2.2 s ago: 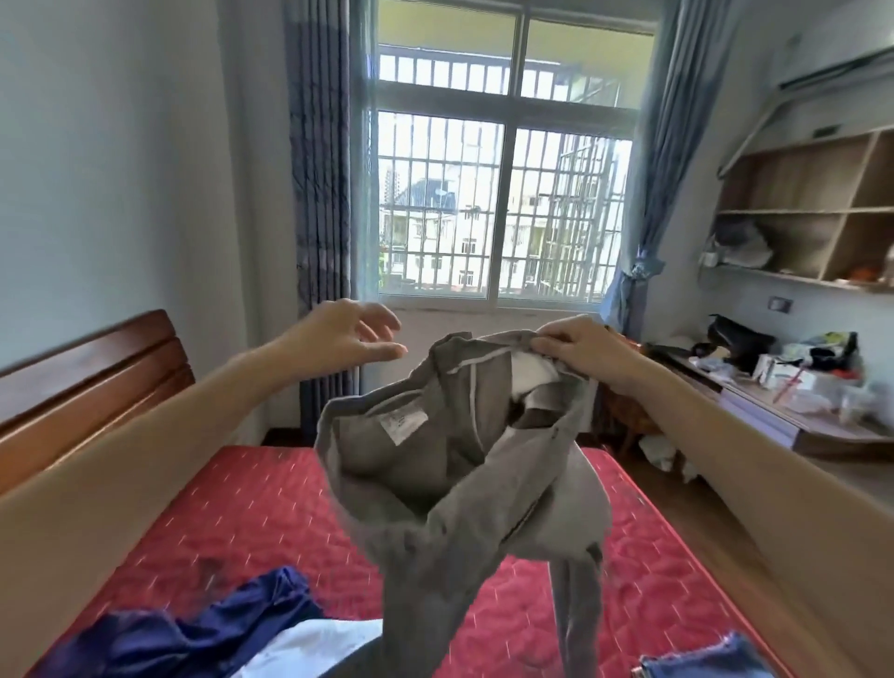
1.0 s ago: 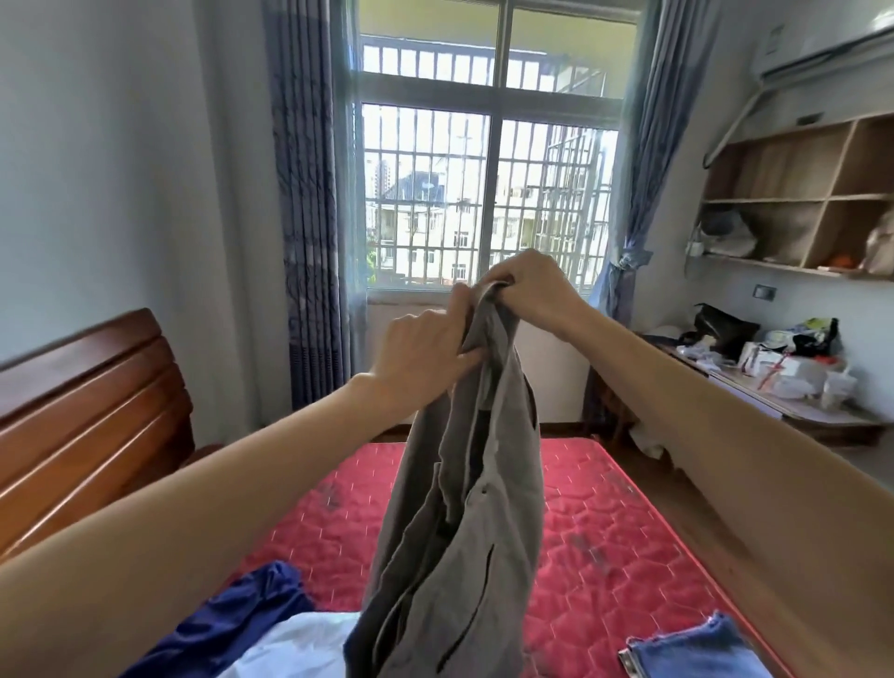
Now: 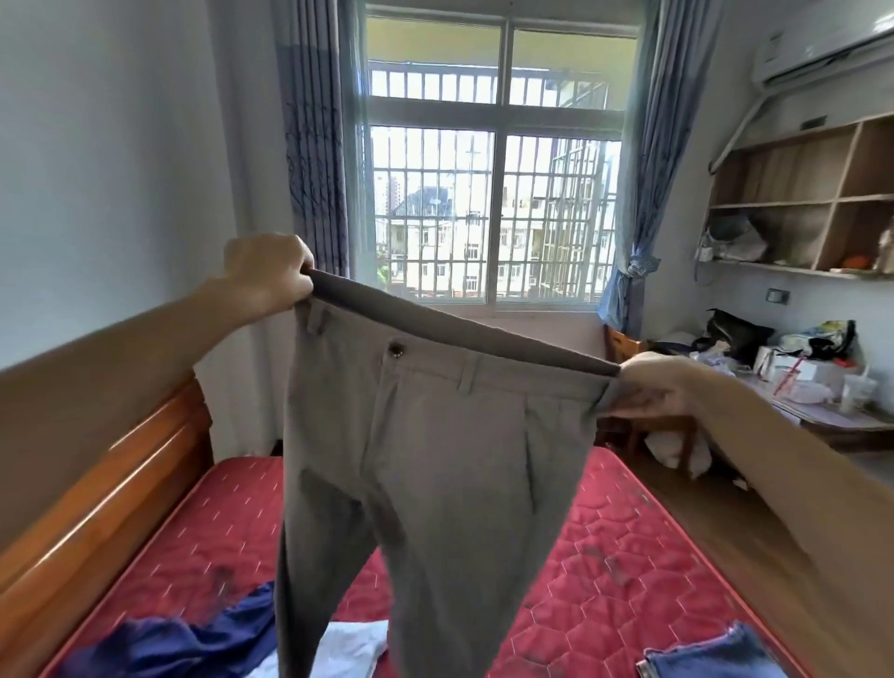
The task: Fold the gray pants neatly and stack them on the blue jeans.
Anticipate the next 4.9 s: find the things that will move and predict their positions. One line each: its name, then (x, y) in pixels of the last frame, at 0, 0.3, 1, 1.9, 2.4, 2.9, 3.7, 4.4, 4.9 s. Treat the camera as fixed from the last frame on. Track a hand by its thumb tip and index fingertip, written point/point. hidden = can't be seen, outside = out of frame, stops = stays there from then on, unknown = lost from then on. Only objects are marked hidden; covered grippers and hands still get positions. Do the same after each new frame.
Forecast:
gray pants: (426, 489) (438, 490) (522, 524) (437, 487) (421, 495) (445, 462) (436, 496) (382, 595) outside
left hand: (291, 283)/(305, 283) (265, 312)/(271, 317) (416, 418)/(395, 432) (275, 307)/(286, 303) (241, 310)/(266, 328) (282, 322)/(287, 284) (422, 306)/(430, 311) (347, 419)/(366, 407) (332, 659)/(370, 611)
right hand: (608, 408)/(594, 402) (595, 312)/(582, 297) (606, 275)/(583, 266) (612, 313)/(591, 328) (588, 350)/(604, 345) (599, 289)/(603, 256) (430, 308)/(434, 303) (430, 383)/(410, 385) outside

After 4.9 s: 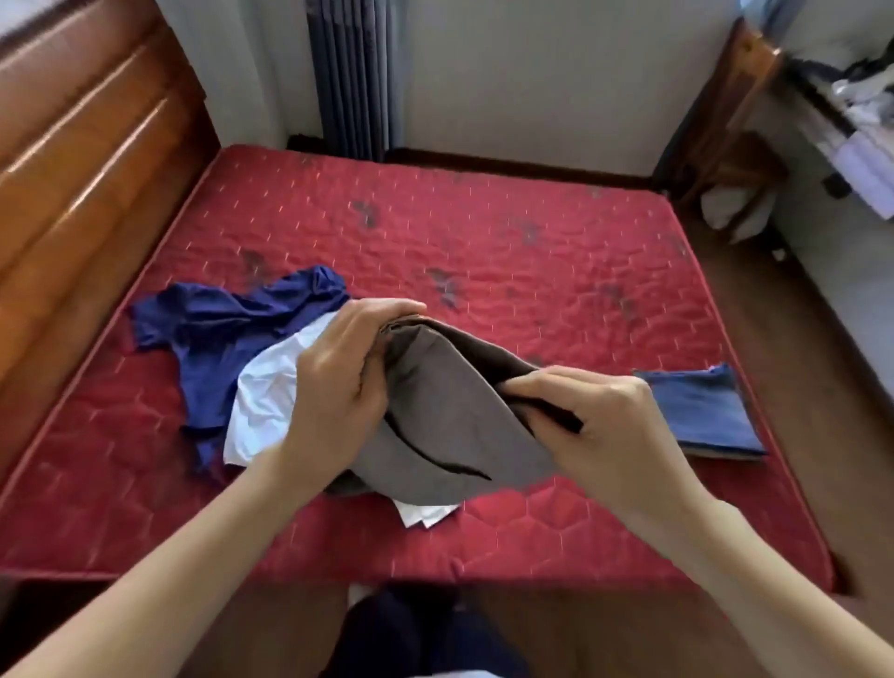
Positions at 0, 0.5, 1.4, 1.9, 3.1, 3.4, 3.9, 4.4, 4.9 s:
gray pants: (444, 419) (446, 438) (511, 360) (509, 298) (655, 172) outside outside outside outside
left hand: (366, 342)/(412, 303) (382, 389)/(429, 371) (432, 234)/(461, 211) (483, 7)/outside (533, 238)/(531, 205) (700, 232)/(688, 184) (893, 309)/(883, 275) (882, 391)/outside (734, 499)/(793, 569)
right hand: (521, 413)/(498, 393) (495, 425)/(485, 409) (585, 209)/(574, 212) (744, 58)/(691, 34) outside unknown

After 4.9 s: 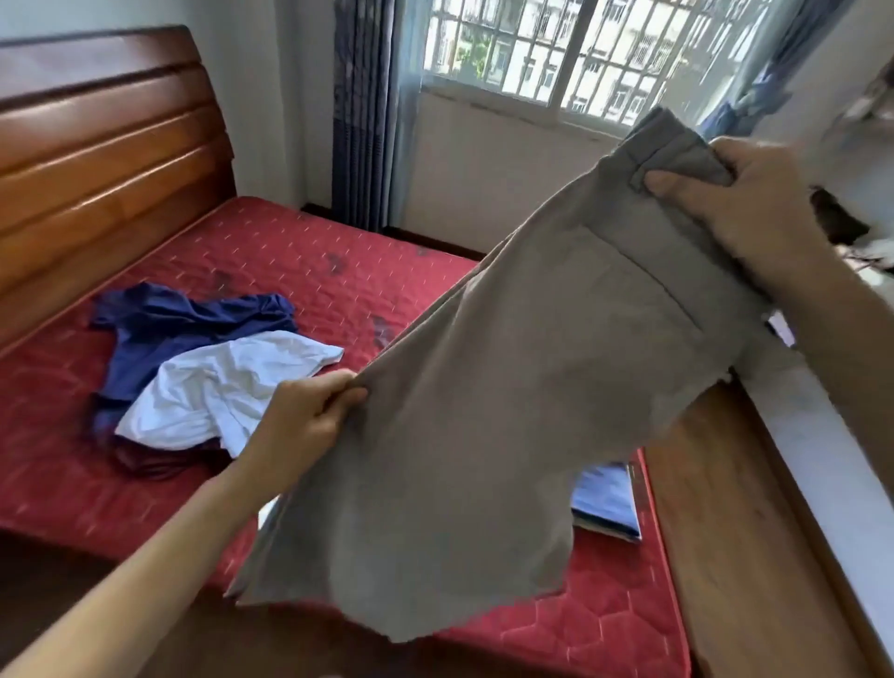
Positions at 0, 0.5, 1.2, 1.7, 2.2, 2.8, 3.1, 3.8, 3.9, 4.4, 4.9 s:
gray pants: (489, 419) (479, 380) (445, 488) (400, 461) (387, 400) stops
left hand: (364, 392)/(355, 419) (360, 401)/(363, 410) (303, 528)/(315, 507) (366, 472)/(367, 465) (357, 396)/(358, 390) (373, 393)/(365, 384) (374, 395)/(367, 381) (376, 397)/(372, 383) (379, 398)/(374, 385) (387, 413)/(383, 401) (389, 417)/(384, 401)
right hand: (652, 165)/(679, 179) (688, 109)/(723, 143) (595, 160)/(607, 172) (443, 347)/(465, 348) (408, 305)/(419, 305) (371, 351)/(369, 341) (395, 344)/(400, 331) (423, 354)/(424, 342) (432, 366)/(431, 352) (426, 400)/(431, 391) (438, 397)/(437, 397)

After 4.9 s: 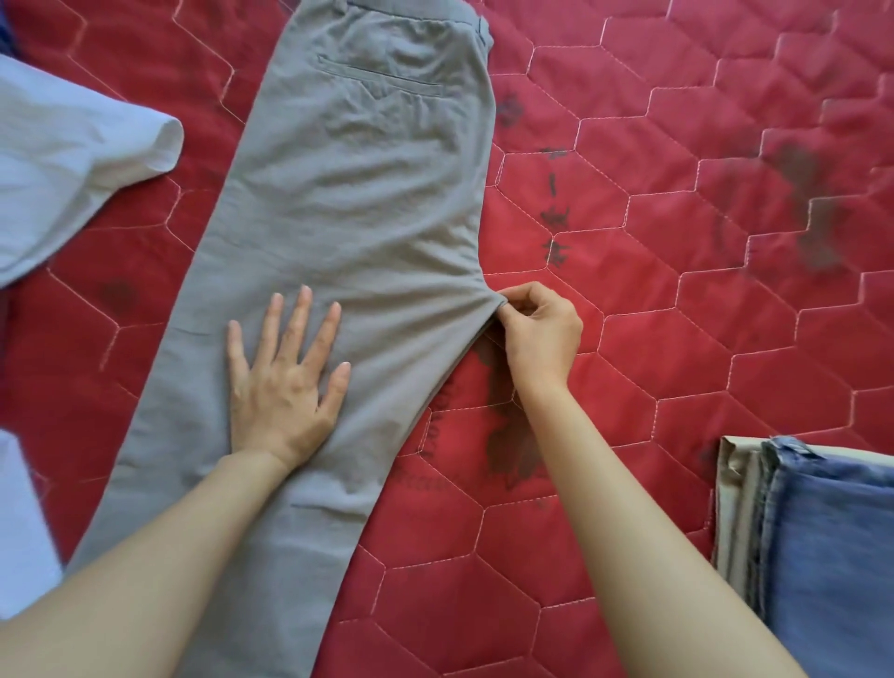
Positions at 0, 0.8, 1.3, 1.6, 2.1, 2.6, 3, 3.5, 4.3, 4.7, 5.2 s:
gray pants: (335, 328) (339, 341) (366, 315) (366, 297) (356, 324) (305, 395) (285, 418) (239, 506) outside outside outside
left hand: (344, 364)/(331, 307) (348, 311)/(343, 262) (368, 234)/(370, 185) (368, 236)/(370, 190) (367, 234)/(369, 191) (247, 447)/(242, 390) (205, 549)/(205, 486) outside/(154, 620) outside outside outside
right hand: (495, 299)/(492, 297) (468, 300)/(505, 261) (489, 177)/(509, 131) (367, 82)/(369, 36) (390, 164)/(409, 113) (458, 356)/(497, 317) (296, 474)/(329, 421) (221, 586)/(254, 524) outside outside outside

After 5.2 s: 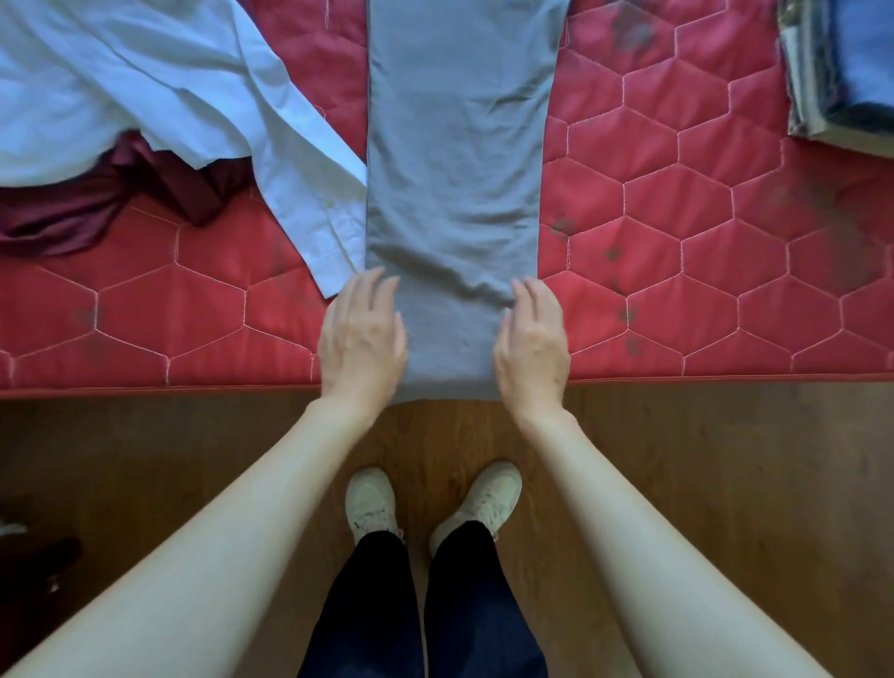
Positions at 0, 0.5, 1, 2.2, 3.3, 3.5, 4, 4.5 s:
gray pants: (458, 133) (458, 140) (459, 155) (459, 120) (466, 21) outside outside outside
left hand: (390, 314)/(387, 277) (377, 315)/(353, 269) (381, 331)/(390, 293) (390, 343)/(365, 303) (320, 234)/(369, 173) (331, 90)/(382, 25) (389, 59)/(424, 66) (397, 36)/(379, 52)
right hand: (517, 313)/(521, 283) (524, 325)/(547, 289) (516, 313)/(514, 272) (517, 315)/(542, 278) (612, 259)/(581, 185) (589, 98)/(567, 34) (523, 80)/(494, 79) (509, 41)/(525, 33)

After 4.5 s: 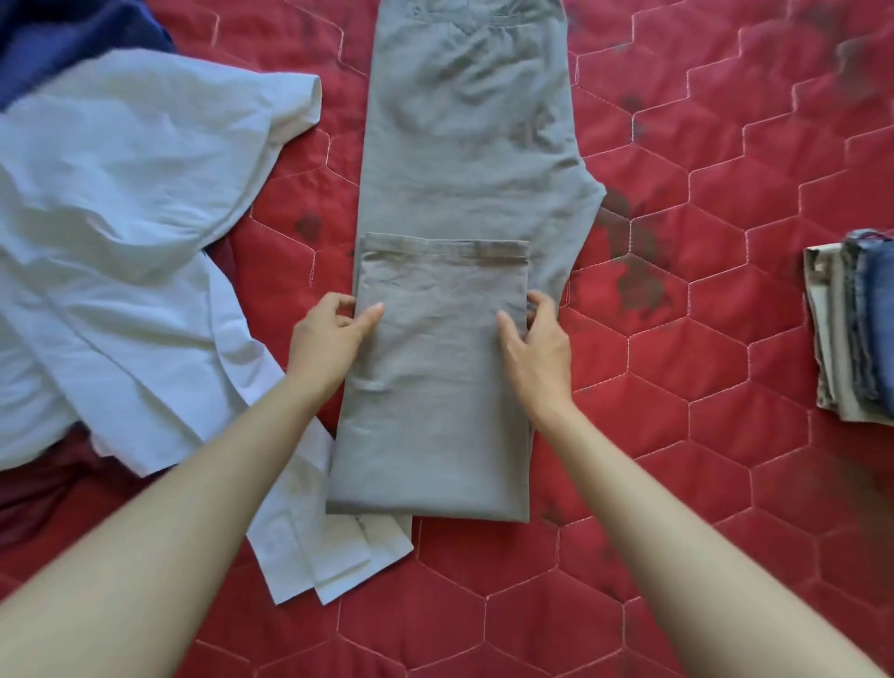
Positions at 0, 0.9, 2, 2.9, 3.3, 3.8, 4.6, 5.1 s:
gray pants: (461, 252) (448, 290) (455, 264) (447, 285) (441, 271) hidden (457, 271) (455, 290)
left hand: (382, 307)/(364, 309) (403, 439)/(391, 386) (405, 308)/(379, 257) (364, 489)/(386, 469) (348, 479)/(353, 462) unknown
right hand: (502, 315)/(521, 295) (426, 433)/(441, 389) (496, 301)/(522, 256) (492, 516)/(484, 468) (533, 493)/(529, 472) outside (592, 176)/(602, 146) (515, 132)/(524, 123)

